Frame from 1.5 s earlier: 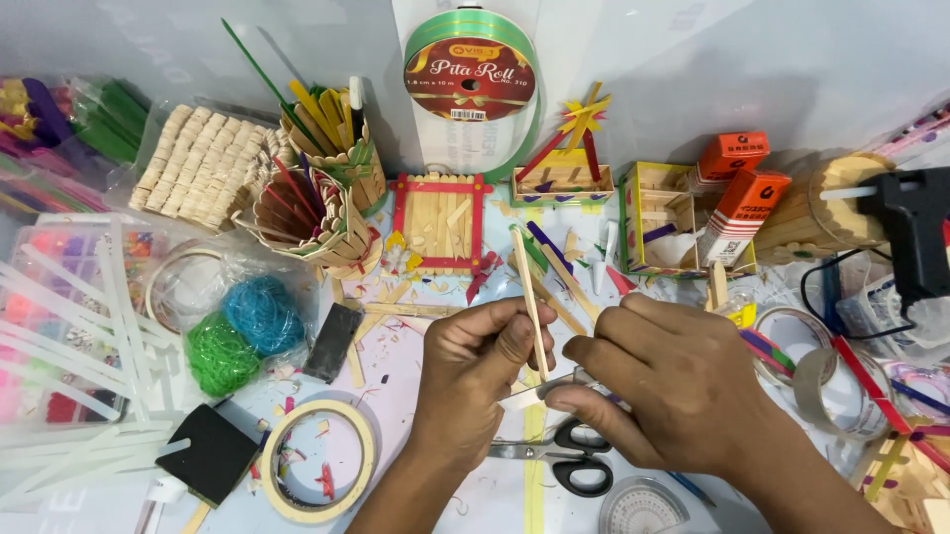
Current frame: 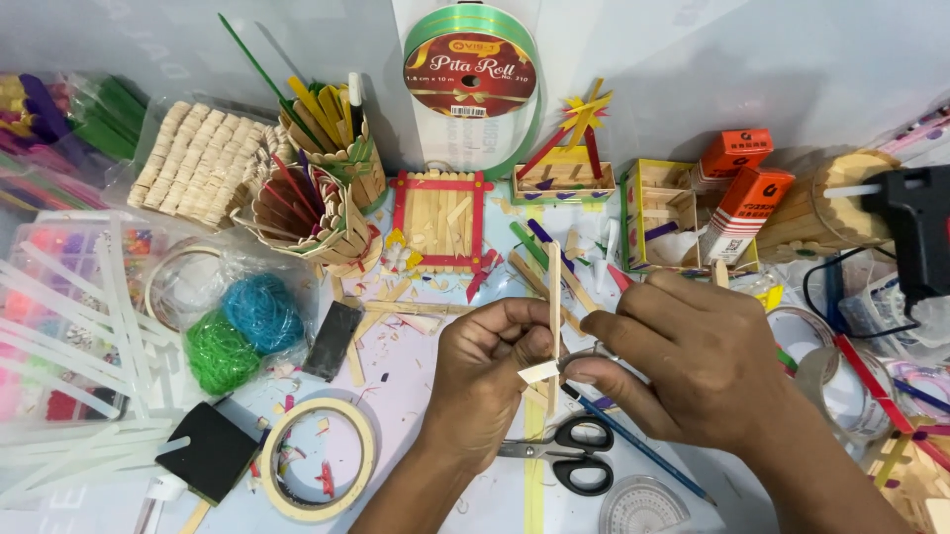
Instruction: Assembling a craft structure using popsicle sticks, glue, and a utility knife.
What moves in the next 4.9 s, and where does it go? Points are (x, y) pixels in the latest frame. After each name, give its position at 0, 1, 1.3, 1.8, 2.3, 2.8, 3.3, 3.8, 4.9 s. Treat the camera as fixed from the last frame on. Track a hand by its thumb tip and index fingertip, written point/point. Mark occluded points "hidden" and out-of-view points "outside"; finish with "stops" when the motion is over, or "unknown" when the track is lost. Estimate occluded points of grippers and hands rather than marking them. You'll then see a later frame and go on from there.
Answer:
plain wooden popsicle stick: (554, 326) (563, 335) (564, 337) (566, 339) (575, 350) (563, 360) (572, 379) (568, 399) (579, 397)
utility knife with clear and yellow handle: (600, 353) (616, 337) (616, 340) (610, 342) (625, 320) (616, 332) (620, 344) (609, 368) (622, 357)
left hand: (557, 332)/(563, 318) (565, 345)/(570, 328) (559, 345)/(564, 323) (558, 342)/(569, 327) (570, 348)/(579, 333) (559, 349)/(567, 334) (563, 351)/(574, 352) (561, 345)/(566, 350) (571, 346)/(577, 319)
right hand: (570, 368)/(591, 328) (590, 351)/(612, 314) (585, 352)/(607, 315) (579, 358)/(600, 321) (603, 333)/(616, 309) (586, 348)/(609, 315) (595, 363)/(608, 323) (583, 389)/(598, 339) (599, 379)/(598, 346)

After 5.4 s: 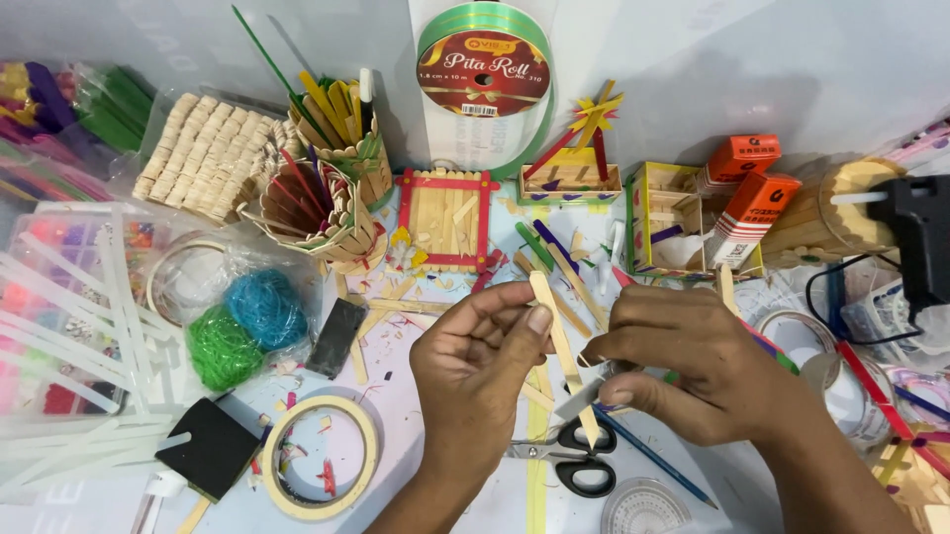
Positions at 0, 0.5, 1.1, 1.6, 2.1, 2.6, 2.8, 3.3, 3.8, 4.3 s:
plain wooden popsicle stick: (564, 357) (561, 367) (568, 379) (563, 382) (574, 391) (574, 393) (577, 394) (580, 399) (588, 414) (589, 415)
utility knife with clear and yellow handle: (620, 371) (617, 353) (619, 343) (620, 343) (668, 330) (620, 359) (624, 354) (624, 365) (673, 323) (654, 340)
left hand: (544, 315)/(537, 294) (542, 321)/(549, 292) (552, 332)/(562, 303) (557, 336)/(566, 306) (566, 344)/(576, 313) (571, 348)/(580, 324) (582, 367)/(583, 329) (581, 354)/(587, 332) (589, 372)/(601, 346) (592, 372)/(601, 346)
right hand: (600, 389)/(588, 364) (593, 377)/(591, 333) (587, 363)/(612, 329) (586, 363)/(615, 328) (636, 350)/(644, 318) (588, 380)/(605, 337) (600, 371)/(612, 333) (595, 386)/(612, 344) (644, 340)/(653, 306) (630, 360)/(640, 321)

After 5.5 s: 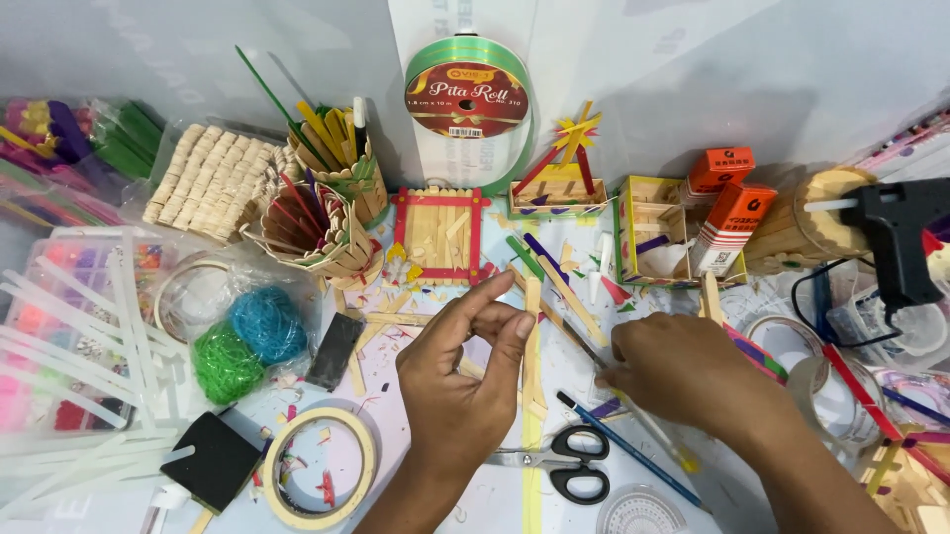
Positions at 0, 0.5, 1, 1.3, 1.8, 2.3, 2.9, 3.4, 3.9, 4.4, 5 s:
plain wooden popsicle stick: (531, 344) (564, 402) (553, 368) (561, 334) (540, 312) (524, 298) (536, 304) (557, 320) (553, 318) (548, 320) (538, 329)
utility knife with clear and yellow handle: (616, 383) (616, 405) stops
small white glue bottle: (667, 260) (667, 260) (667, 260) (667, 260) (667, 260) (671, 261) (669, 260) (696, 239) (630, 306) (621, 309) (617, 311)
left hand: (526, 319)/(506, 277) (569, 362)/(554, 330) (574, 354)/(571, 334) (562, 343)/(561, 328) (539, 325)/(537, 313) (522, 314)/(519, 299) (532, 319)/(530, 305) (553, 334)/(551, 317) (549, 327)/(549, 315) (549, 326)/(551, 317) (532, 345)/(547, 317)
right hand: (602, 380)/(636, 376) (588, 336)/(577, 335) (580, 320)/(576, 326) (580, 316)/(568, 321) (598, 299)/(592, 276) (656, 259)/(651, 246) (669, 268)/(704, 219) (691, 247)/(704, 231) (636, 313)/(624, 292) (647, 302)/(617, 293) (639, 303)/(619, 295)

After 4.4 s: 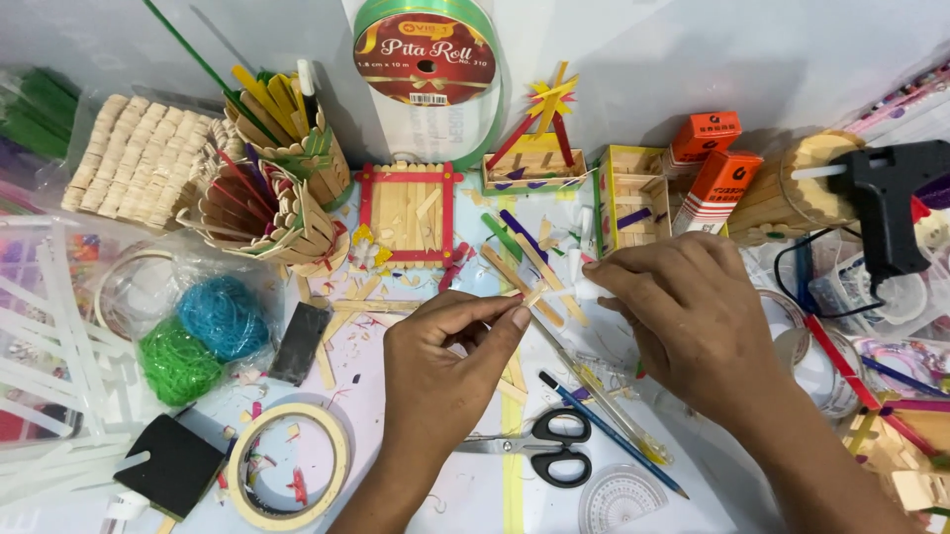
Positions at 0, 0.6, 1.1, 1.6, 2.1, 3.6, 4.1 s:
plain wooden popsicle stick: (522, 306) (513, 314) (513, 315) (518, 318) (527, 332) (565, 343) (562, 340)
small white glue bottle: (600, 292) (595, 294) (595, 295) (645, 281) (645, 313) (649, 337) (656, 340)
left hand: (524, 312)/(526, 302) (508, 332)/(522, 302) (507, 332)/(522, 302) (518, 325)/(516, 282) (532, 335)/(529, 291) (560, 341)/(554, 346) (553, 341)/(548, 342)
right hand: (627, 283)/(596, 274) (619, 284)/(598, 276) (622, 284)/(594, 275) (608, 286)/(618, 286) (577, 323)/(579, 295) (576, 342)/(585, 337) (572, 354)/(584, 329)

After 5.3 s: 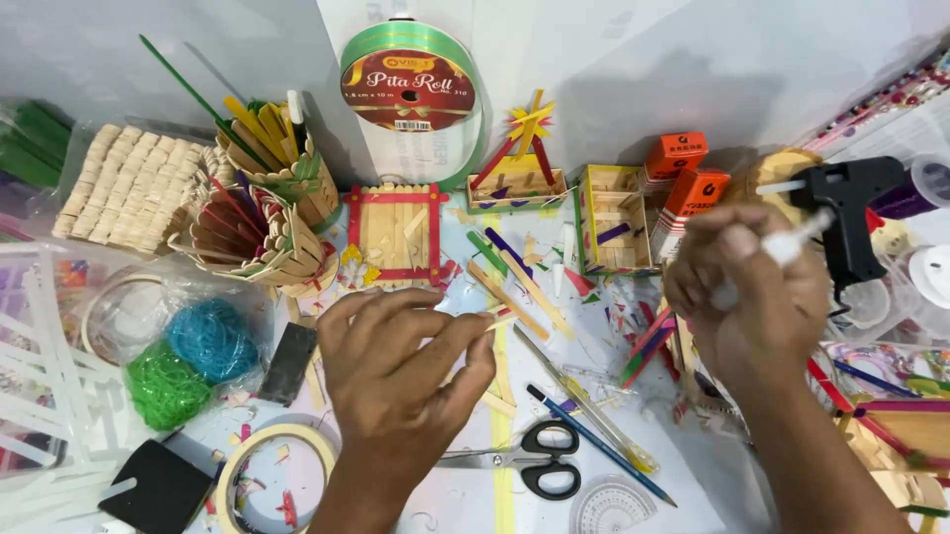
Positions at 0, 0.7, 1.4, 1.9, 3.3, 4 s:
plain wooden popsicle stick: (493, 317) (520, 333) (524, 337) (538, 348) (533, 353) (530, 358)
small white glue bottle: (772, 255) (635, 228) (628, 260) stops
left hand: (481, 315)/(481, 332) (509, 324)/(504, 341) (514, 330)/(510, 340) (530, 345)/(524, 349) (504, 336)/(523, 342) (471, 343)/(517, 358)
right hand: (721, 239)/(705, 233) (608, 230)/(626, 227) (611, 248)/(634, 213) (557, 342)/(552, 341) (557, 356)/(563, 341) (532, 371)/(551, 349)

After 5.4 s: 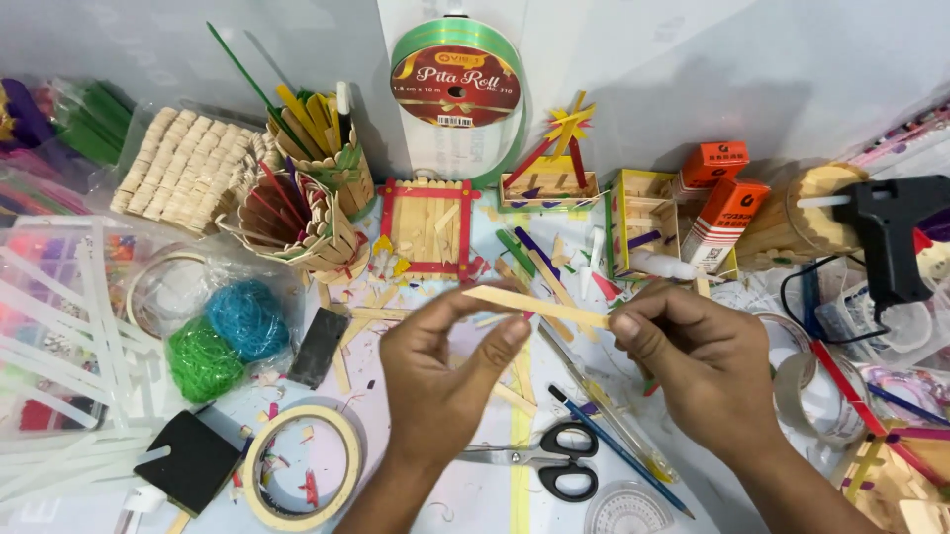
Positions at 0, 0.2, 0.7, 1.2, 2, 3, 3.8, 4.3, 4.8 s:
plain wooden popsicle stick: (540, 307) (529, 313) (513, 306) (550, 383) (530, 323) (574, 360) (585, 378) (575, 370) (552, 353)
utility knife with clear and yellow handle: (597, 398) (597, 398) (597, 398) (597, 398) (581, 389) (616, 373) (625, 375) (612, 374) (587, 359)
left hand: (523, 320)/(516, 302) (529, 320)/(535, 322) (536, 326)/(535, 328) (544, 363)/(561, 354) (527, 330)/(525, 313) (563, 374)/(574, 347) (573, 390)/(584, 367) (550, 387)/(571, 356) (541, 358)/(556, 336)
right hand: (617, 320)/(620, 337) (604, 328)/(607, 345) (575, 343)/(574, 346) (641, 307)/(604, 315) (575, 398)/(576, 385) (586, 386)/(592, 343) (612, 380)/(618, 354) (595, 381)/(599, 347) (570, 372)/(578, 335)

